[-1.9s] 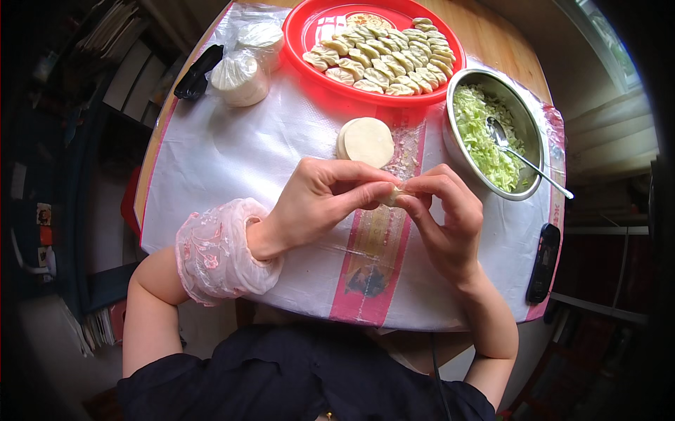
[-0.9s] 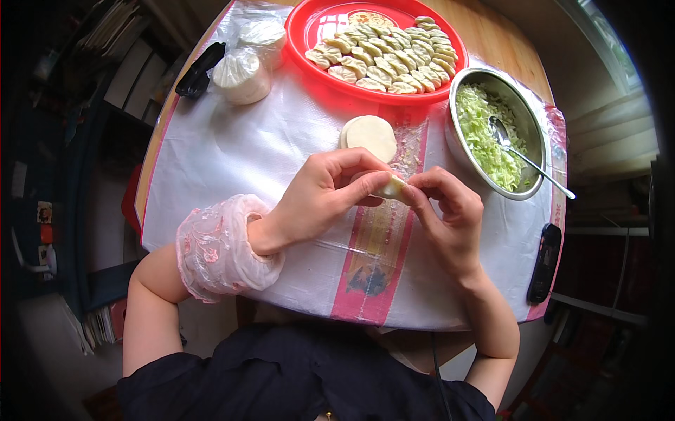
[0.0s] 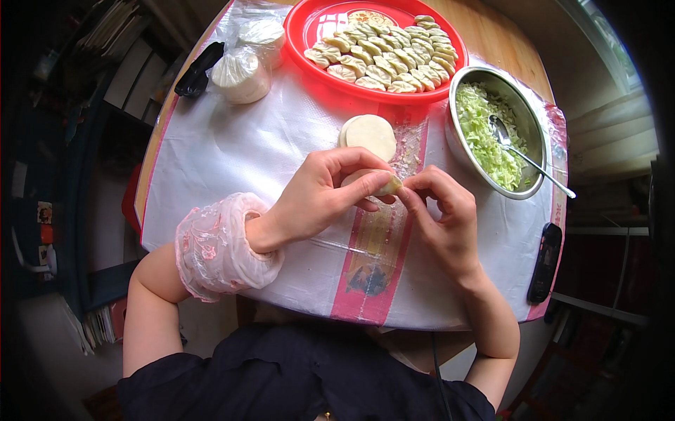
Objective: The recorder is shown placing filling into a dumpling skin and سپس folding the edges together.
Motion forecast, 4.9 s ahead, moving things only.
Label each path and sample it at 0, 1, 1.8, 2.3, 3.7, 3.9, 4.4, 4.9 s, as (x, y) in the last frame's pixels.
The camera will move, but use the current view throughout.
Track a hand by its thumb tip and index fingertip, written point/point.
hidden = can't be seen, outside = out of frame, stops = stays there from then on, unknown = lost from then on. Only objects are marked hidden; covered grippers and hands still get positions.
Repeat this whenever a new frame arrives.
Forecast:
left hand: (386, 178)/(395, 177) (387, 195)/(390, 187) (387, 191)/(390, 182) (383, 195)/(391, 184) (382, 197)/(390, 190) (381, 199)/(387, 188) (386, 186)/(394, 175) (379, 198)/(389, 187)

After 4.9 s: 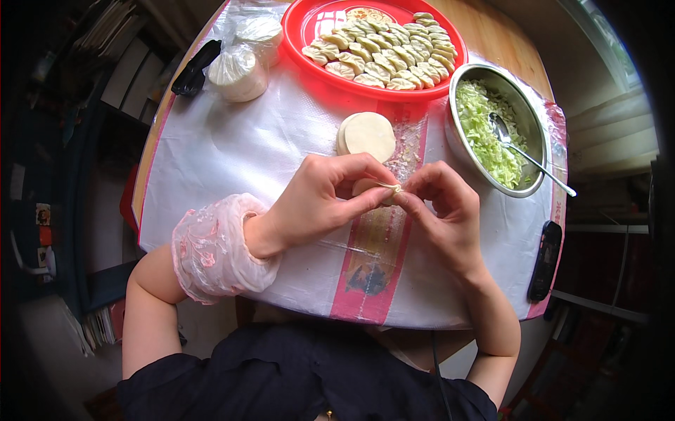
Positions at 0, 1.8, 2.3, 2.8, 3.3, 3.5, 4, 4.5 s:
left hand: (378, 196)/(389, 185) (380, 188)/(383, 169) (379, 199)/(392, 169) (378, 188)/(386, 171) (382, 190)/(389, 174) (386, 193)/(395, 181) (386, 190)/(399, 174) (385, 197)/(399, 182)

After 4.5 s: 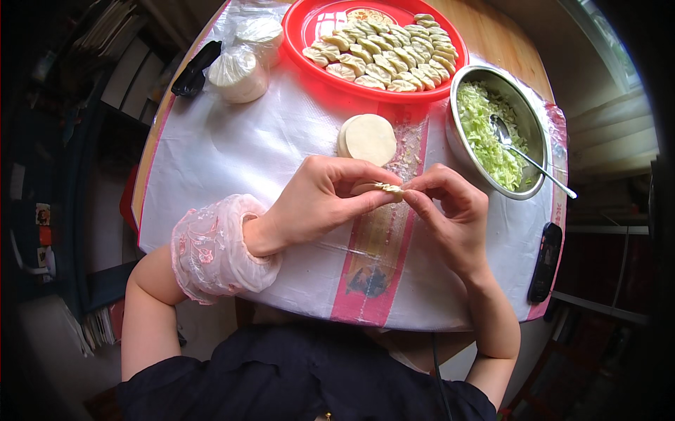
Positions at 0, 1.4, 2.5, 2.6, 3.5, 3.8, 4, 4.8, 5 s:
left hand: (386, 199)/(401, 183) (386, 210)/(392, 181) (384, 203)/(389, 172) (384, 203)/(390, 171) (385, 198)/(394, 186) (383, 201)/(393, 191) (382, 200)/(388, 184) (379, 192)/(387, 175) (378, 192)/(387, 174)

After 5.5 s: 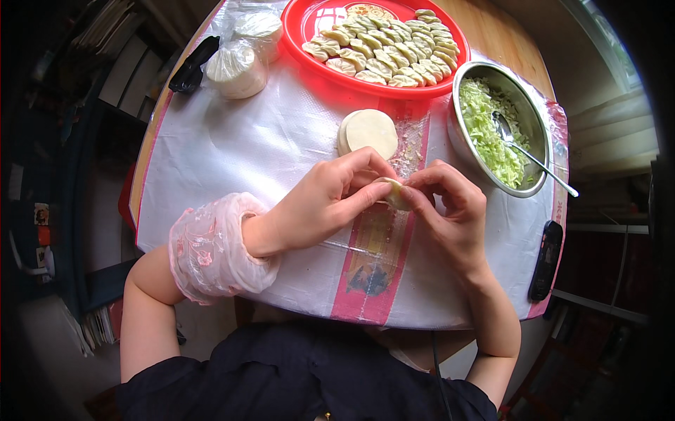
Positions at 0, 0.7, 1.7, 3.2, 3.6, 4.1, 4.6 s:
pale filled dumpling: (394, 195) (394, 199) (394, 198) (394, 202) (397, 208) stops
left hand: (383, 191)/(389, 176) (381, 194)/(386, 177) (384, 194)/(389, 184) (385, 193)/(390, 188) (383, 198)/(389, 189) (385, 192)/(388, 183) (387, 199)/(390, 191)

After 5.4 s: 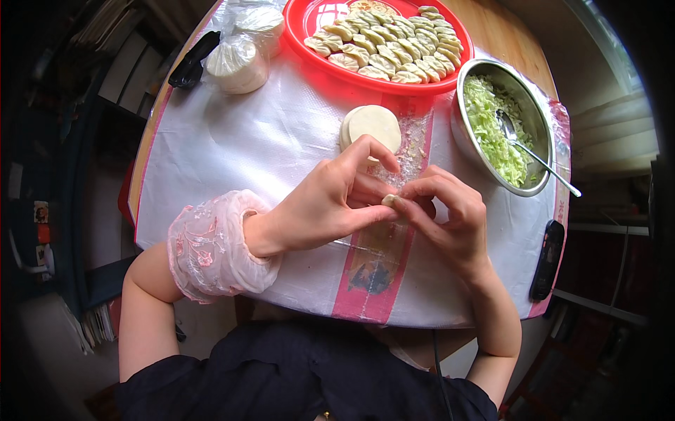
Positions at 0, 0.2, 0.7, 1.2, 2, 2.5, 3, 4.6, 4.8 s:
pale filled dumpling: (394, 205) (395, 204) (392, 205) (402, 187) (395, 185) (394, 188) (389, 192) (388, 198) (388, 199)
left hand: (391, 214)/(388, 173) (391, 214)/(387, 172) (391, 215)/(391, 174) (393, 208)/(393, 168) (394, 200)/(406, 176) (391, 201)/(406, 183) (387, 207)/(401, 194) (383, 206)/(392, 195) (385, 208)/(391, 192)
right hand: (400, 204)/(404, 194) (401, 201)/(405, 192) (399, 205)/(405, 197) (419, 186)/(417, 176) (412, 194)/(415, 182) (417, 193)/(420, 187) (411, 202)/(417, 194) (408, 210)/(415, 203) (405, 210)/(411, 199)

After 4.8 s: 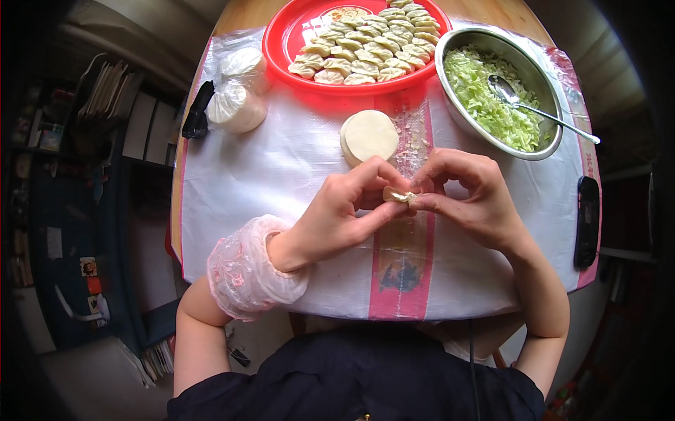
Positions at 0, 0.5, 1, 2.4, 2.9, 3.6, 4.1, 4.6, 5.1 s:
left hand: (399, 206)/(401, 189) (398, 205)/(399, 188) (397, 201)/(400, 189) (399, 200)/(399, 180) (397, 200)/(398, 168) (396, 197)/(396, 163) (398, 190)/(395, 159) (396, 187)/(395, 156) (392, 180)/(392, 154)

